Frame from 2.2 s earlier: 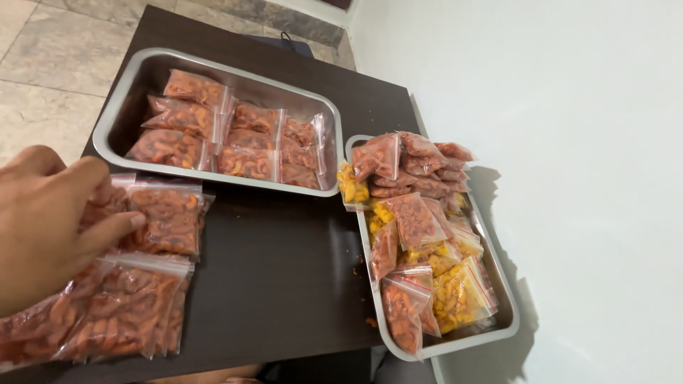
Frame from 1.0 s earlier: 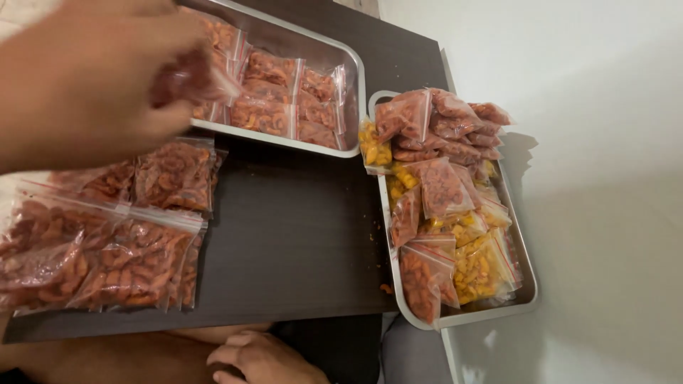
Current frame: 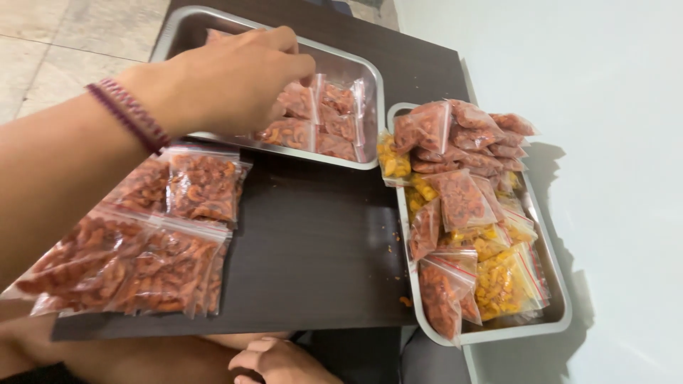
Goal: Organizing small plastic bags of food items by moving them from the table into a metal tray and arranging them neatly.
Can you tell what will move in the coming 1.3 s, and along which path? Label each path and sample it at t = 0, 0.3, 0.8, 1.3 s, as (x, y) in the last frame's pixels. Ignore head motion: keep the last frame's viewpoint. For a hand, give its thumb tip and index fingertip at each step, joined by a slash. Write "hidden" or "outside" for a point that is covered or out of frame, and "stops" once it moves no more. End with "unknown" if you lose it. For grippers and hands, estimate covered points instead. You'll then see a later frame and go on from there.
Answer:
left hand: (275, 99)/(302, 80) (170, 104)/(164, 118) (146, 259)/(151, 187) (109, 248)/(155, 176)

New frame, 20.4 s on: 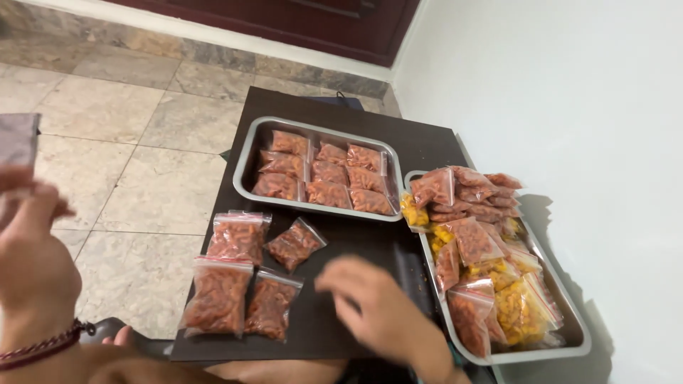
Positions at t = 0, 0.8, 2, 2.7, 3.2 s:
small zip bag of red snacks: (296, 244) (302, 220) (291, 200) stops
small zip bag of red snacks: (271, 305) (271, 305) (269, 328) (323, 205) (322, 169)
left hand: (57, 188)/(41, 165) (99, 233)/(97, 219) (102, 242)/(102, 228) (90, 243)/(90, 226) (95, 244)/(99, 232)
right hand: (333, 284)/(311, 272) (315, 234)/(298, 223) (297, 330)/(268, 305) (315, 221)/(301, 198) (310, 177)/(309, 148)

